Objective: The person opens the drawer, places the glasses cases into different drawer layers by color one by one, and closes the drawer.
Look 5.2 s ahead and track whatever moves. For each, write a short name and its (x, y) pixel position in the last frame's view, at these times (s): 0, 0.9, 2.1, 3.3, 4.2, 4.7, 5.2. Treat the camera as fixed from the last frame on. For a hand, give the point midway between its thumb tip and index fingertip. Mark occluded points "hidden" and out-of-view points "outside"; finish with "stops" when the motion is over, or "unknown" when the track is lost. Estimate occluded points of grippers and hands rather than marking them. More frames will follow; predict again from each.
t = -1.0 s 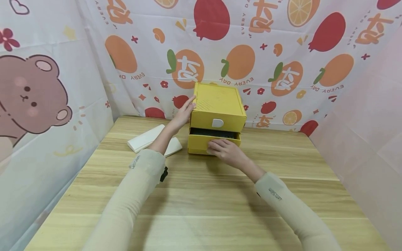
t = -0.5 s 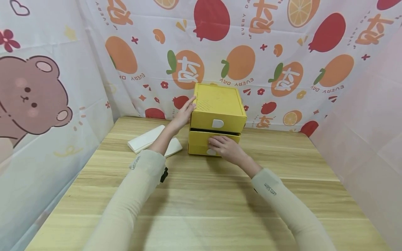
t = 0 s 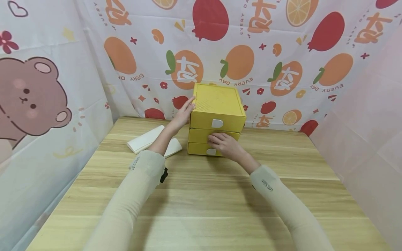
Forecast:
left hand: (183, 99) (184, 99) (170, 104) (200, 149) (199, 149) (199, 155) (200, 162)
right hand: (200, 143) (228, 104) stops

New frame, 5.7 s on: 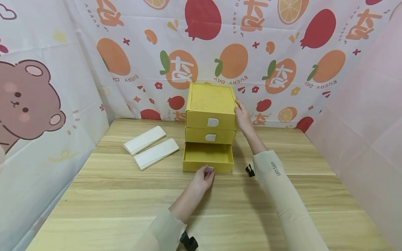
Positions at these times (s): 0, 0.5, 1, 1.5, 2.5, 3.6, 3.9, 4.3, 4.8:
left hand: (197, 167) (198, 169) (200, 176) (200, 180) (212, 174) (156, 148) (155, 149) stops

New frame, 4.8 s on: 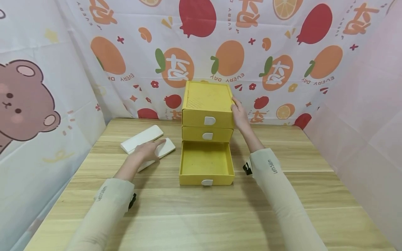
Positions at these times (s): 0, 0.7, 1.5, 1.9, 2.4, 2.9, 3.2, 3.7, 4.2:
white glasses case: (154, 154) (154, 150) (166, 153) (187, 157) (205, 159) (208, 160) (207, 159) (205, 157) (204, 155)
left hand: (151, 150) (151, 147) (165, 152) (185, 158) (203, 160) (206, 162) (205, 159) (204, 156) (204, 152)

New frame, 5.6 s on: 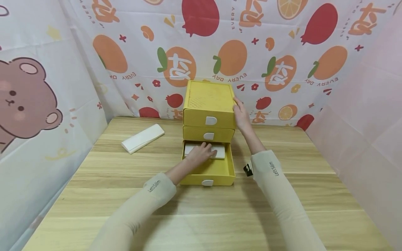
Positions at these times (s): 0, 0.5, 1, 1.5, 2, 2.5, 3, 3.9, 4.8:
white glasses case: (143, 138) (143, 138) (143, 138) (143, 138) (143, 139) (145, 141) (149, 146) (151, 149) (154, 145)
left hand: (198, 152) (199, 151) (194, 153) (148, 130) (134, 137) (134, 140) (137, 147) (141, 147) (144, 146)

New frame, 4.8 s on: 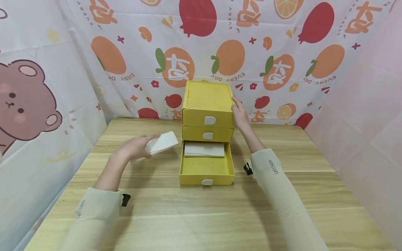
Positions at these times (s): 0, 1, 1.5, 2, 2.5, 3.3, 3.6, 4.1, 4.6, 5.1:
white glasses case: (153, 146) (183, 150) (203, 157) (207, 162) (206, 166) stops
left hand: (144, 146) (175, 152) (193, 158) (198, 162) (200, 165) (198, 162) (198, 162) (202, 158) (206, 170) (200, 181)

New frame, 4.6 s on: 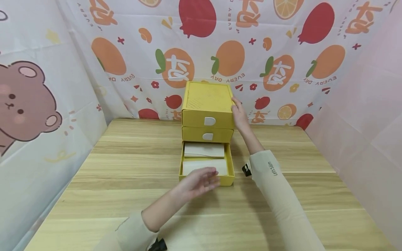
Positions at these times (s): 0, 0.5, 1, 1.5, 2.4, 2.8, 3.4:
yellow drawer with white tab: (207, 165) (207, 165) (207, 165) (206, 162) (206, 155) (206, 151) hidden
left hand: (205, 170) (200, 182) (197, 182) (199, 175) (197, 160) (196, 153) unknown

